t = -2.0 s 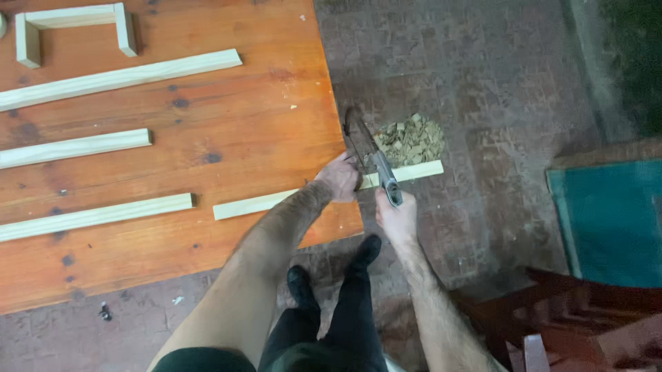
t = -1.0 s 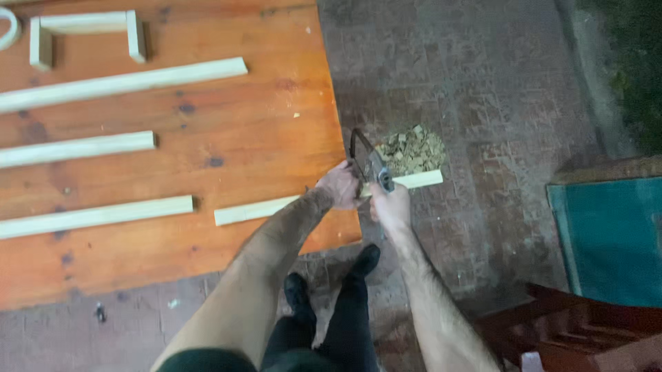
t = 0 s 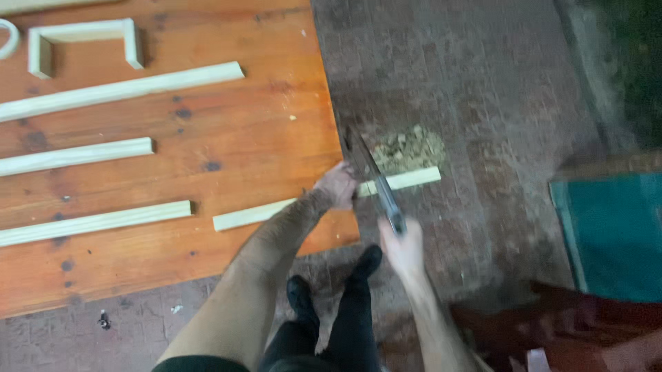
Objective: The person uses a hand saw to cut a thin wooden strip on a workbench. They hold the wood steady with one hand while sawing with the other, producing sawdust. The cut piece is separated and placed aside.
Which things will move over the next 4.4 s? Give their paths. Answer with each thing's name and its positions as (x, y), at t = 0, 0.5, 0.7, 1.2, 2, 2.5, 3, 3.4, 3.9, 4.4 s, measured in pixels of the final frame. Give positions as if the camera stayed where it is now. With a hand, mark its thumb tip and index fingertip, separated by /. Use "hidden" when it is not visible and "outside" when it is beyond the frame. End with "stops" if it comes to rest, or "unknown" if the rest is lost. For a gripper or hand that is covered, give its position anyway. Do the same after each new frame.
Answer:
hacksaw with grey handle: (378, 180) (384, 189) (368, 163) (384, 172) (368, 166) (370, 163) (375, 168) (386, 197) (386, 203) (375, 171)
left hand: (359, 194)/(349, 192) (364, 193)/(363, 194) (367, 198)/(362, 196) (362, 209)/(351, 196) (356, 200)/(349, 196) (357, 193)/(349, 191) (358, 194)/(350, 192) (360, 194)/(351, 194) (359, 197)/(350, 197) (362, 191)/(353, 193)
right hand: (384, 218)/(386, 238) (383, 236)/(386, 251) (366, 197)/(369, 212) (389, 217)/(390, 228) (369, 196)/(369, 208) (371, 198)/(373, 208) (376, 204)/(379, 213) (388, 248)/(391, 260) (392, 259)/(393, 267) (376, 209)/(378, 216)

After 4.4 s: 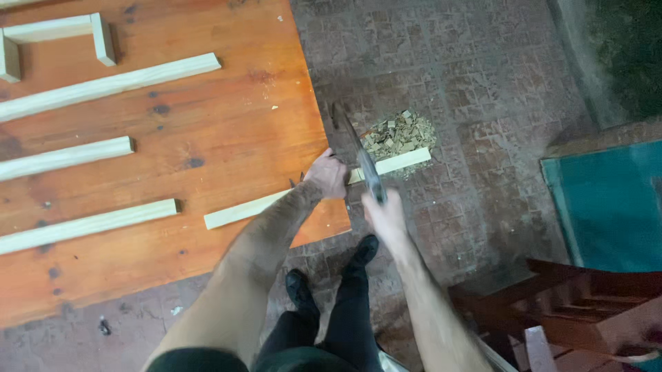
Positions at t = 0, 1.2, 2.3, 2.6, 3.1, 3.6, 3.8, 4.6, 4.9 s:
hacksaw with grey handle: (362, 157) (383, 183) (379, 169) (380, 168) (374, 165) (366, 158) (392, 193) (375, 176) (401, 203)
right hand: (364, 196)/(367, 203) (393, 238)/(400, 246) (397, 202)/(393, 215) (395, 193)/(400, 213) (387, 191)/(390, 207) (373, 189)/(378, 205) (407, 244)/(415, 262) (386, 223)/(393, 246) (414, 257)/(420, 279)

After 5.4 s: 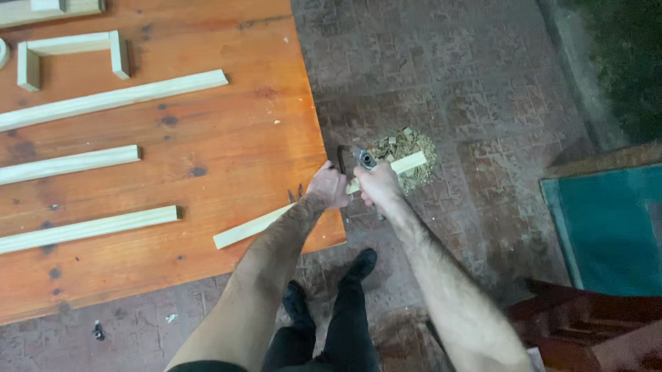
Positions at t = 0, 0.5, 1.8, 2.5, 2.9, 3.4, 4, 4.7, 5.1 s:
hacksaw with grey handle: (358, 159) (356, 161) (372, 177) (373, 171) (378, 167) (444, 107) (494, 144) (371, 176) (344, 191)
thin pale wooden strip: (321, 199) (322, 202) (319, 201) (317, 203) (317, 203) (317, 204) (300, 212) (272, 200) (276, 200)
left hand: (347, 193)/(339, 189) (348, 194)/(339, 192) (355, 191)/(342, 186) (351, 192)/(341, 190) (351, 193)/(340, 191) (351, 196)/(345, 181) (334, 195)/(336, 186) (311, 198)/(310, 184) (312, 199)/(308, 187)
right hand: (356, 170)/(357, 187) (361, 180)/(361, 198) (391, 210)/(395, 228) (379, 190)/(388, 212) (378, 184)/(387, 208) (457, 158)/(459, 193) (486, 201)/(480, 233) (409, 239)/(383, 260) (353, 260)/(336, 264)

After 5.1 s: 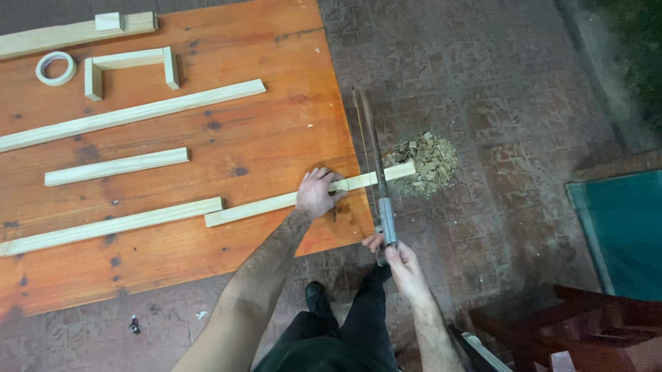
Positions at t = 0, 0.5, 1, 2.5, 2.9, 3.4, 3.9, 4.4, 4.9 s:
hacksaw with grey handle: (379, 181) (388, 184) (374, 193) (358, 204) (360, 219) (366, 169) (357, 163) (362, 184) (367, 208)
thin pale wooden strip: (310, 194) (326, 196) (320, 200) (313, 205) (313, 205) (311, 205) (311, 204) (315, 213) (321, 230)
left hand: (343, 193)/(340, 182) (358, 195)/(354, 184) (350, 201)/(347, 189) (341, 206)/(336, 194) (343, 205)/(337, 194) (341, 206)/(335, 195) (341, 204)/(337, 192) (345, 217)/(343, 206) (349, 240)/(347, 226)
right hand: (389, 244)/(372, 249) (410, 249)/(392, 268) (395, 255)/(380, 275) (380, 272)/(364, 289) (381, 294)/(368, 307) (386, 228)/(366, 245) (381, 216)/(361, 235) (389, 244)/(368, 263) (375, 276)/(353, 286)

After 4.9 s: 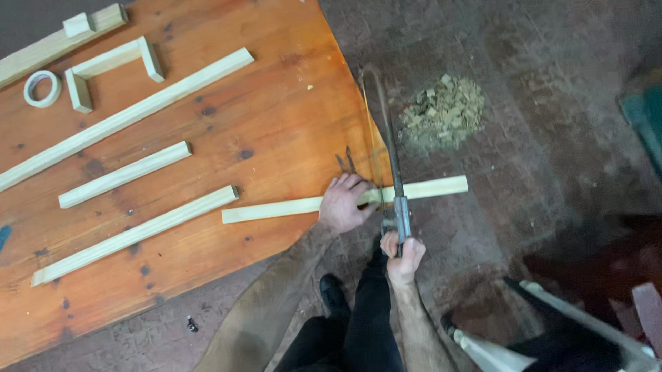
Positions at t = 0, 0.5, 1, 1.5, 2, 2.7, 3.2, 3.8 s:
hacksaw with grey handle: (391, 165) (396, 176) (397, 195) (395, 184) (392, 187) (393, 240) (398, 208) (338, 117)
thin pale wooden strip: (344, 200) (346, 201) (345, 200) (346, 201) (346, 199) (297, 195) (293, 196) (256, 209)
left hand: (378, 205)/(373, 190) (378, 203)/(373, 191) (380, 201)/(371, 189) (378, 204)/(371, 192) (379, 202)/(372, 190) (370, 183)/(360, 170) (370, 183)/(356, 170) (299, 166)/(284, 160)
right hand: (415, 238)/(392, 254) (416, 252)/(390, 267) (413, 281)/(396, 293) (410, 259)/(393, 275) (407, 269)/(391, 284) (408, 333)/(395, 337) (423, 294)/(411, 308) (355, 191)/(376, 200)

